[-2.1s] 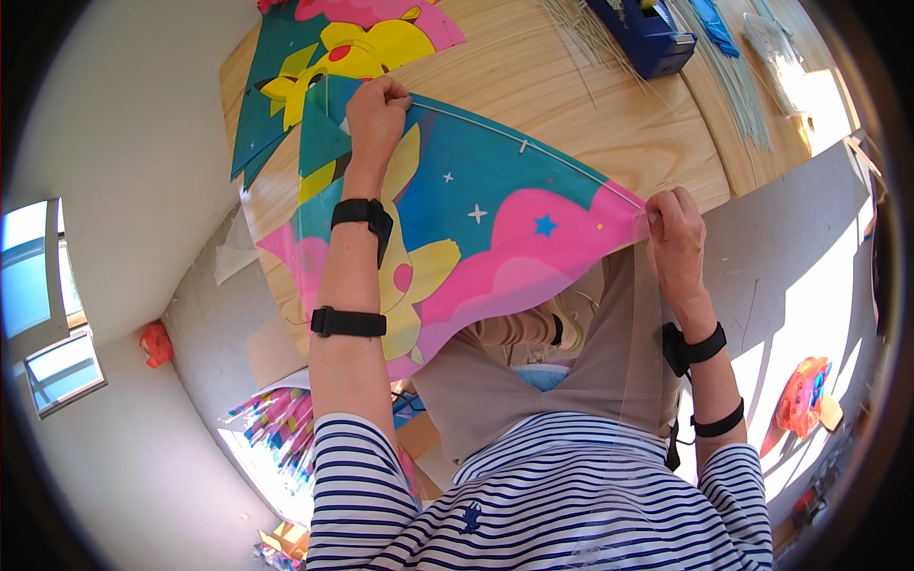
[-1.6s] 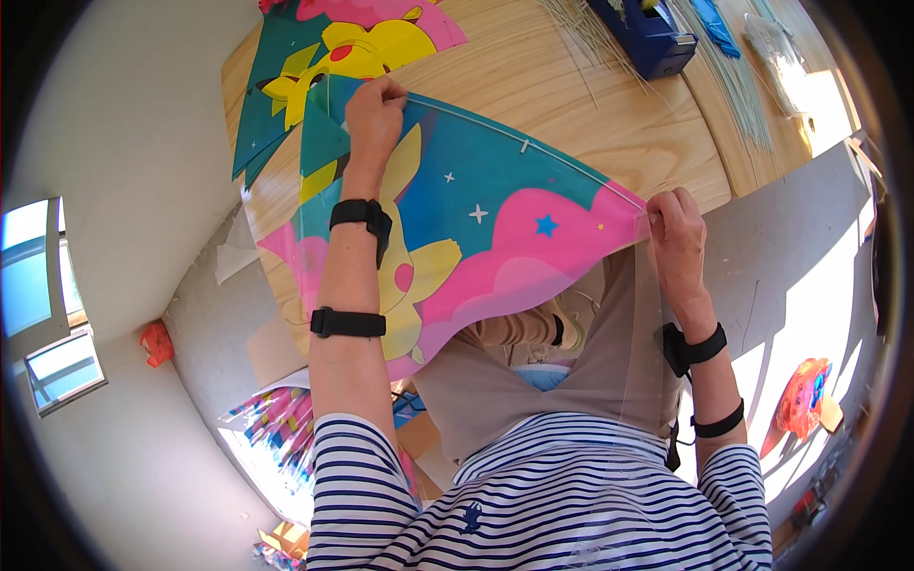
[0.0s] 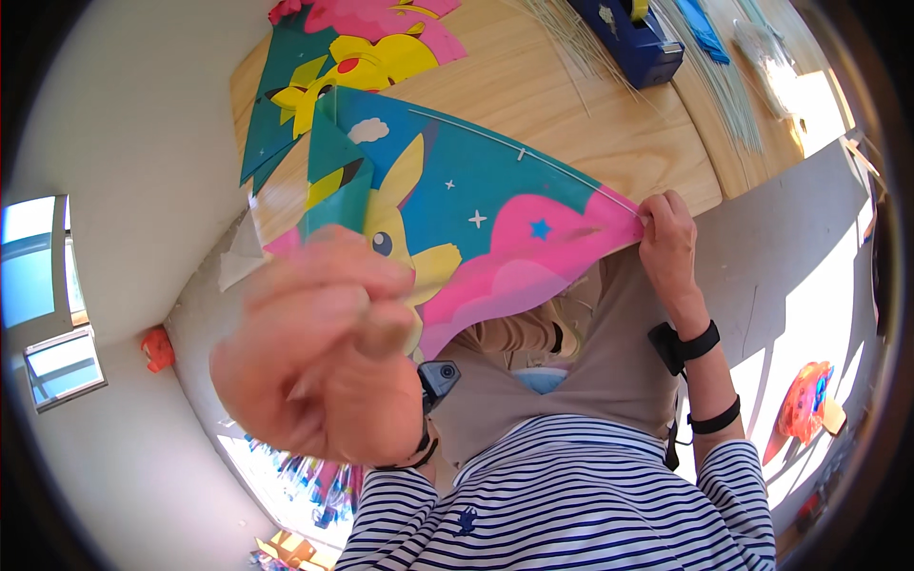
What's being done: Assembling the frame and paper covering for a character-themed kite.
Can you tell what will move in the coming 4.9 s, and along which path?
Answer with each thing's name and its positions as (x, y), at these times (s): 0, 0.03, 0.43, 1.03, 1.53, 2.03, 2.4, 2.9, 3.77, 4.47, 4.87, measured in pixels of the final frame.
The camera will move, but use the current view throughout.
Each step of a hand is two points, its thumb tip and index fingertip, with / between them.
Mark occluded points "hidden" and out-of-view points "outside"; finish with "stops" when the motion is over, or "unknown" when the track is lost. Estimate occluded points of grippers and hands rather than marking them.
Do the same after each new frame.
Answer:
long clear tape strip: hidden hidden (496, 159) (517, 153) (521, 150) stops
left hand: (413, 338)/(360, 314) (357, 278)/(325, 261) (331, 112)/(324, 109) (383, 101)/(378, 99) (388, 98)/(384, 97) (393, 94)/(388, 93) (398, 97)/(393, 98) (399, 98)/(392, 100) stops

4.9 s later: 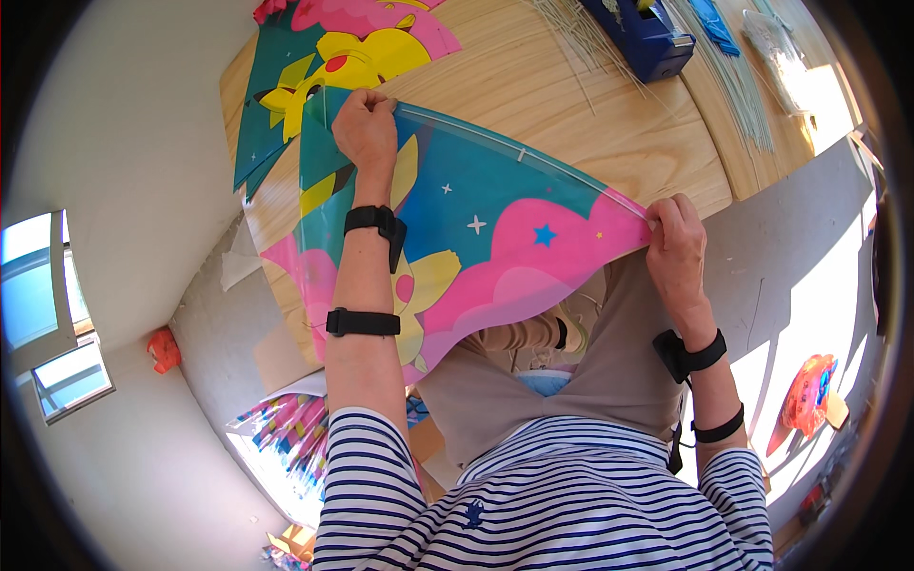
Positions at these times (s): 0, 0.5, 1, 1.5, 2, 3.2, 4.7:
left hand: (391, 101)/(381, 103) (390, 103)/(381, 105) (390, 104)/(379, 106) (370, 104)/(360, 98) (412, 137)/(395, 109) (425, 142)/(406, 111) (417, 138)/(398, 109)
right hand: (661, 223)/(658, 216) (662, 221)/(657, 215) (662, 222)/(656, 215) (657, 218)/(654, 214) (658, 212)/(660, 209) (434, 122)/(433, 109) (619, 196)/(620, 190)

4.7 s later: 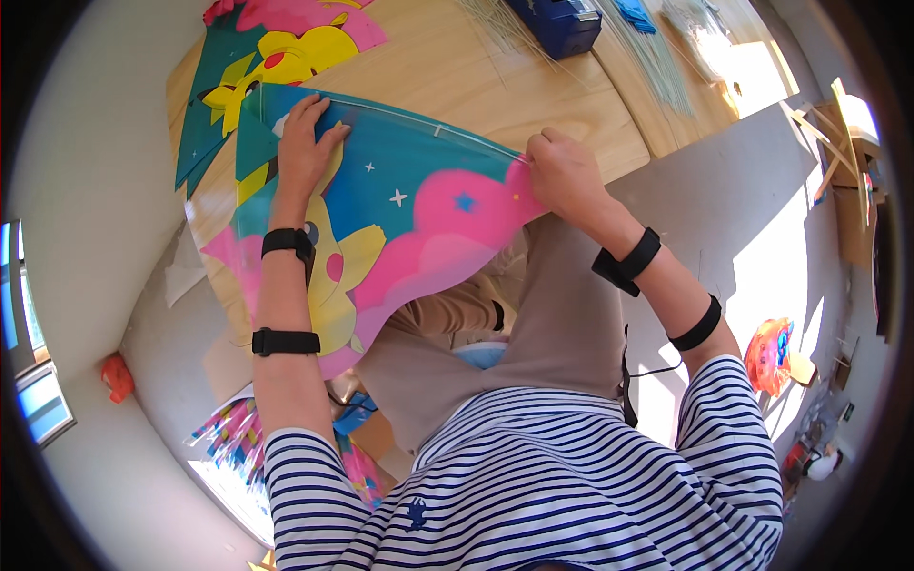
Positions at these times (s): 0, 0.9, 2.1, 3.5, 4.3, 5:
left hand: (343, 127)/(326, 101) (389, 272)/(380, 254) (431, 302)/(425, 290) (421, 312)/(416, 299) stops
right hand: (535, 166)/(536, 160) outside/(568, 4) (565, 169)/(578, 167) outside/(586, 3) (591, 26)/(587, 32) (585, 34)/(582, 33)

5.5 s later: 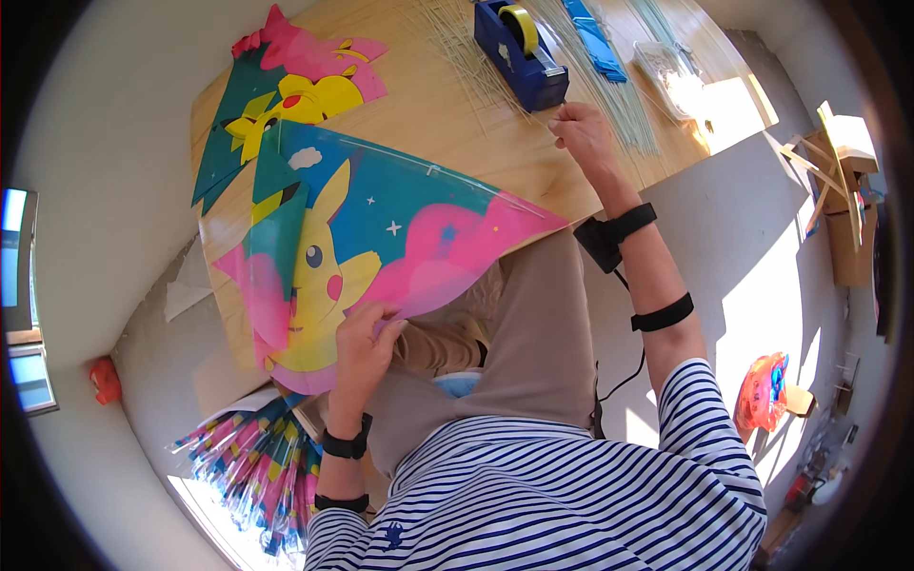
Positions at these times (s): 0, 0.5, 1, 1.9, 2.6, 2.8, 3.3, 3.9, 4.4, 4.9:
left hand: (400, 324)/(394, 313) (434, 255)/(428, 231) (453, 232)/(445, 207) (465, 234)/(450, 198) (462, 235)/(451, 192) (465, 235)/(452, 196) (460, 236)/(445, 199) stops
right hand: (551, 123)/(555, 128) (446, 169)/(449, 166) (453, 161)/(451, 163) (463, 137)/(473, 130) (447, 168)/(449, 163) (452, 165)/(453, 162) (561, 58)/(567, 64) (569, 70)/(567, 75) (572, 86)/(568, 94) (563, 90)/(561, 96)

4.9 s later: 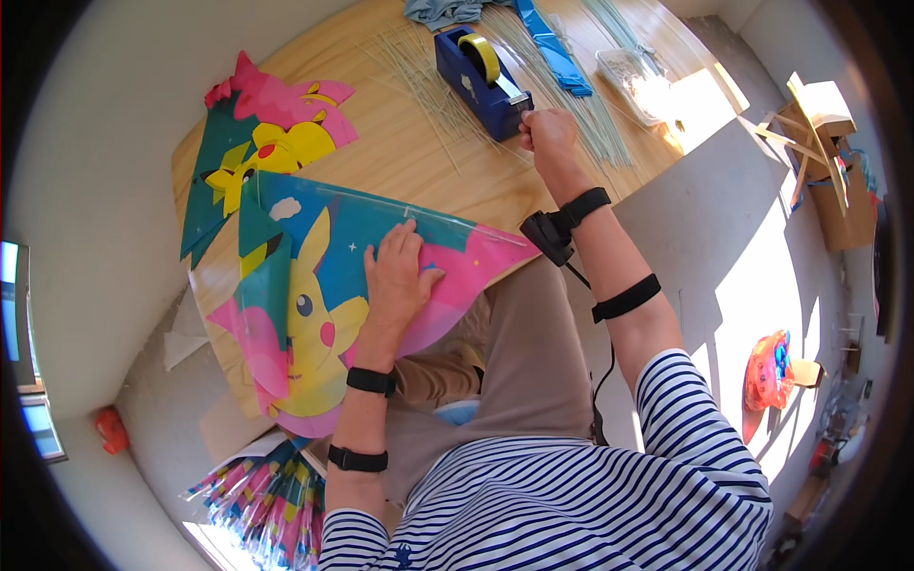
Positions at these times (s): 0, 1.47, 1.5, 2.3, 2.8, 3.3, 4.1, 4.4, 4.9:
left hand: (437, 273)/(419, 245) (428, 265)/(408, 253) (428, 265)/(408, 252) (439, 266)/(412, 240) (437, 267)/(412, 235) (438, 268)/(414, 237) (407, 270)/(384, 255) (435, 260)/(406, 234) (412, 276)/(384, 247)
right hand: (526, 114)/(525, 121) (408, 197)/(407, 197) (409, 197)/(408, 197) (411, 169)/(415, 164) (407, 201)/(408, 200) (409, 200)/(412, 193) (431, 188)/(432, 187) (468, 218)/(471, 217) (506, 234)/(509, 225)

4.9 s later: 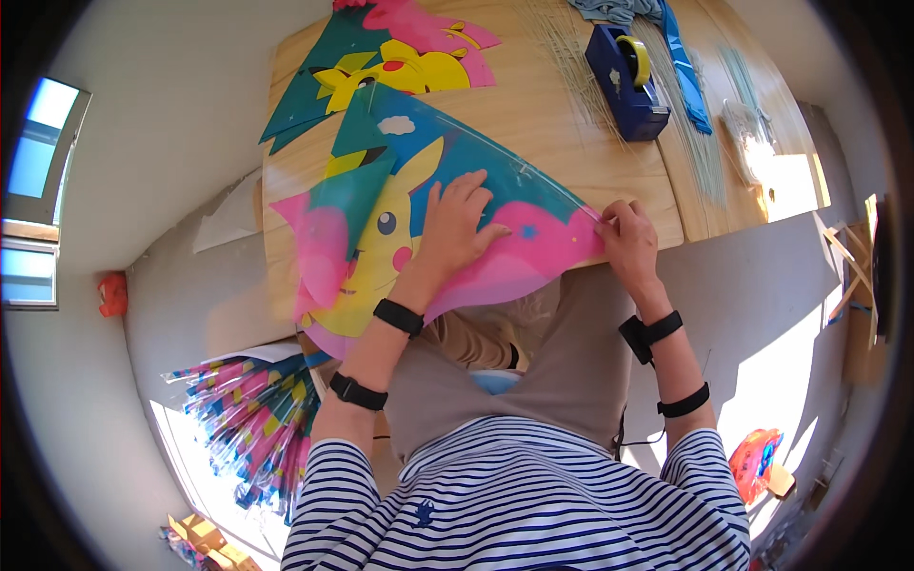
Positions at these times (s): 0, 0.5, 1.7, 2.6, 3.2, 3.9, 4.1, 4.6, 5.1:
teal and pink Pikachu kite sheet: (426, 226) (423, 232) (427, 222) (412, 188) (400, 185) stops
thin white kite rod: hidden hidden hidden hidden hidden hidden hidden (450, 216) (448, 249)
left hand: (506, 233)/(487, 197) (368, 287)/(336, 260) (526, 280)/(521, 224) (405, 142)/(387, 131) (416, 231)/(388, 199) (413, 250)/(383, 214) (411, 251)/(383, 216) (418, 274)/(410, 252) (439, 259)/(439, 251)
right hand: (602, 227)/(607, 220) (616, 216)/(621, 215) (507, 151)/(504, 154) (513, 248)/(522, 204) (502, 249)/(510, 206) (572, 151)/(585, 148) (576, 145)/(582, 143) (574, 225)/(571, 224) (560, 237)/(555, 236)

